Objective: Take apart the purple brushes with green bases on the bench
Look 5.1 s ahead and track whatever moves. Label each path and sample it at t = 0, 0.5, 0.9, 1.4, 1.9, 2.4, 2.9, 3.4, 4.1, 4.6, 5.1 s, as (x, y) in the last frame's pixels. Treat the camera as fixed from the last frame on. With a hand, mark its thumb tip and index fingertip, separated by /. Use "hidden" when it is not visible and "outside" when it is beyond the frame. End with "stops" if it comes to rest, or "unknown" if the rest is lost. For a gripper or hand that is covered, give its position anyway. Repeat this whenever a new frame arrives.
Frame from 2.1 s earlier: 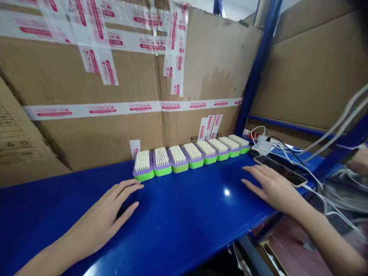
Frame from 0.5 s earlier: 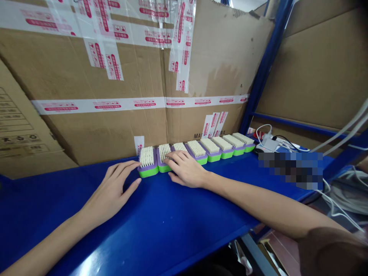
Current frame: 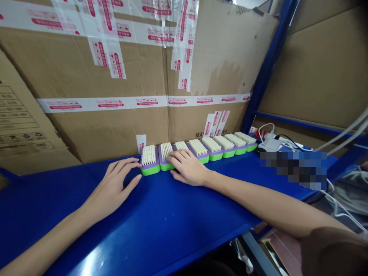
purple and green scrub brush with white roller: (149, 159) (149, 159) (149, 159) (149, 159) (149, 159) (149, 159) (149, 159) (142, 170) (134, 168) (131, 167) (129, 156)
clear plastic brush cap: hidden hidden hidden hidden hidden hidden hidden hidden (150, 159) (150, 159) (149, 143)
left hand: (140, 176)/(142, 166) (140, 175)/(142, 164) (140, 174)/(142, 162) (141, 174)/(142, 165) (141, 173)/(142, 163) (143, 174)/(144, 160) (143, 173)/(144, 163) (141, 172)/(131, 174) (131, 175)/(136, 162) (135, 173)/(123, 158) (131, 166)/(117, 148)

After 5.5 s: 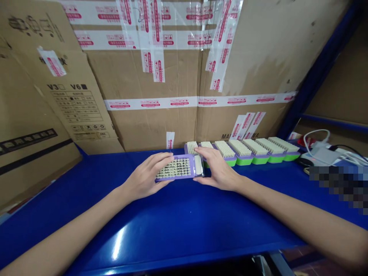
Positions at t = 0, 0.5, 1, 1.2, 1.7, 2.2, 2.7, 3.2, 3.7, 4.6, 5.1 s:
purple and green scrub brush with white roller: (177, 168) (180, 173) (179, 176) (179, 177) (177, 177) (179, 178) (178, 177) (179, 178) (180, 173) (170, 164) (172, 173)
clear plastic brush cap: (199, 166) (200, 173) (196, 174) (196, 174) (195, 172) (197, 173) (196, 170) (197, 168) (200, 163) (216, 149) (209, 165)
left hand: (170, 178)/(175, 159) (172, 182)/(178, 161) (182, 193)/(181, 161) (182, 194)/(181, 161) (180, 192)/(179, 166) (182, 193)/(181, 165) (182, 190)/(181, 165) (182, 188)/(182, 163) (185, 185)/(182, 158) (171, 173)/(169, 148) (172, 184)/(171, 158)
right hand: (194, 179)/(194, 149) (193, 188)/(191, 160) (187, 190)/(188, 162) (188, 191)/(188, 162) (188, 187)/(187, 163) (190, 185)/(188, 164) (191, 181)/(189, 163) (192, 177)/(189, 163) (196, 173)/(191, 157) (217, 152)/(211, 141) (204, 169)/(200, 154)

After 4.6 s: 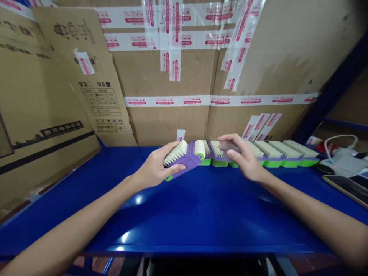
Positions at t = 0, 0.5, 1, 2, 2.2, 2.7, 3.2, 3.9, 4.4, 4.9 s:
purple and green scrub brush with white roller: (182, 159) (183, 168) (183, 169) (182, 170) (181, 169) (182, 168) (183, 168) (187, 172) (192, 175) (197, 181)
clear plastic brush cap: (228, 148) (221, 162) (214, 166) (208, 173) (207, 174) (211, 177) (211, 176) (214, 175) hidden hidden
left hand: (183, 167)/(181, 144) (183, 178)/(183, 154) (182, 181)/(184, 158) (180, 176)/(184, 157) (178, 174)/(183, 155) (179, 172)/(183, 154) (181, 175)/(185, 155) (186, 183)/(191, 159) (191, 185)/(195, 163) (195, 189)/(197, 164)
right hand: (229, 150)/(223, 140) (215, 166)/(211, 152) (208, 176)/(206, 156) (205, 185)/(200, 163) (204, 184)/(199, 164) (208, 183)/(198, 165) (207, 183)/(198, 165) (205, 174)/(201, 159) (205, 170)/(212, 171) (203, 178)/(207, 160)

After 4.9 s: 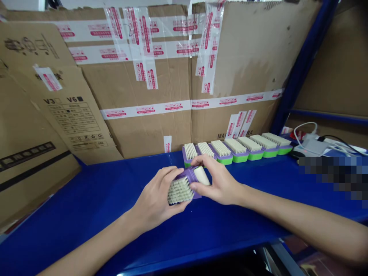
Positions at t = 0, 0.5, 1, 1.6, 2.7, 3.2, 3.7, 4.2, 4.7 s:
purple and green scrub brush with white roller: (185, 187) (181, 182) (189, 186) (194, 183) (196, 184) (193, 187) (192, 188) (192, 187) (193, 190)
left hand: (185, 195)/(183, 170) (184, 190)/(177, 166) (190, 205)/(178, 166) (189, 200)/(182, 161) (179, 192)/(183, 172) (178, 193)/(175, 170) (176, 188)/(173, 170) (177, 186)/(178, 169) (179, 187)/(179, 168)
right hand: (190, 183)/(192, 165) (190, 176)/(193, 172) (197, 170)/(193, 167) (198, 164)/(194, 159) (201, 166)/(194, 160) (198, 166)/(189, 162) (195, 169)/(188, 164) (196, 171)/(190, 166) (199, 177)/(190, 167)

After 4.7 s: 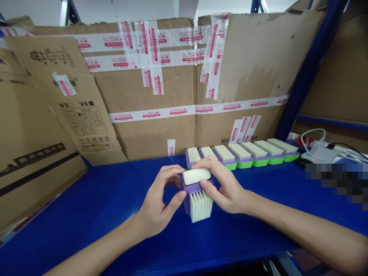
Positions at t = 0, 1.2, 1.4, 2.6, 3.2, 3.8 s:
purple and green scrub brush with white roller: (197, 195) (187, 183) (186, 188) (184, 188) (180, 187) (181, 191)
left hand: (182, 192)/(183, 172) (190, 194)/(183, 166) (187, 191)/(185, 166) (187, 210)/(183, 170) (186, 207)/(182, 169) (184, 210)/(184, 172)
right hand: (203, 182)/(194, 171) (194, 160)/(197, 165) (191, 164)/(199, 170) (187, 183)/(206, 184) (185, 186)/(198, 184) (184, 184)/(199, 192)

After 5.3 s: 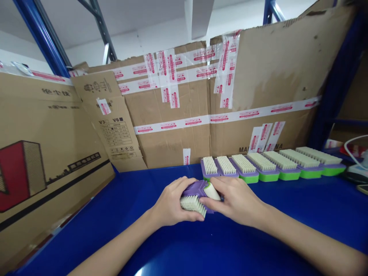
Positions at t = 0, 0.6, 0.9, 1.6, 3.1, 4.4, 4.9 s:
purple and green scrub brush with white roller: (198, 198) (200, 203) (199, 205) (201, 205) (201, 208) (200, 195) (200, 196)
left hand: (202, 224)/(197, 180) (204, 229)/(201, 184) (204, 230)/(201, 185) (205, 230)/(202, 184) (205, 236)/(203, 186) (207, 219)/(199, 181) (208, 217)/(201, 182)
right hand: (201, 198)/(217, 197) (204, 200)/(217, 206) (205, 202)/(222, 207) (206, 199)/(226, 205) (207, 206)/(223, 209) (206, 189)/(220, 194) (207, 187)/(221, 194)

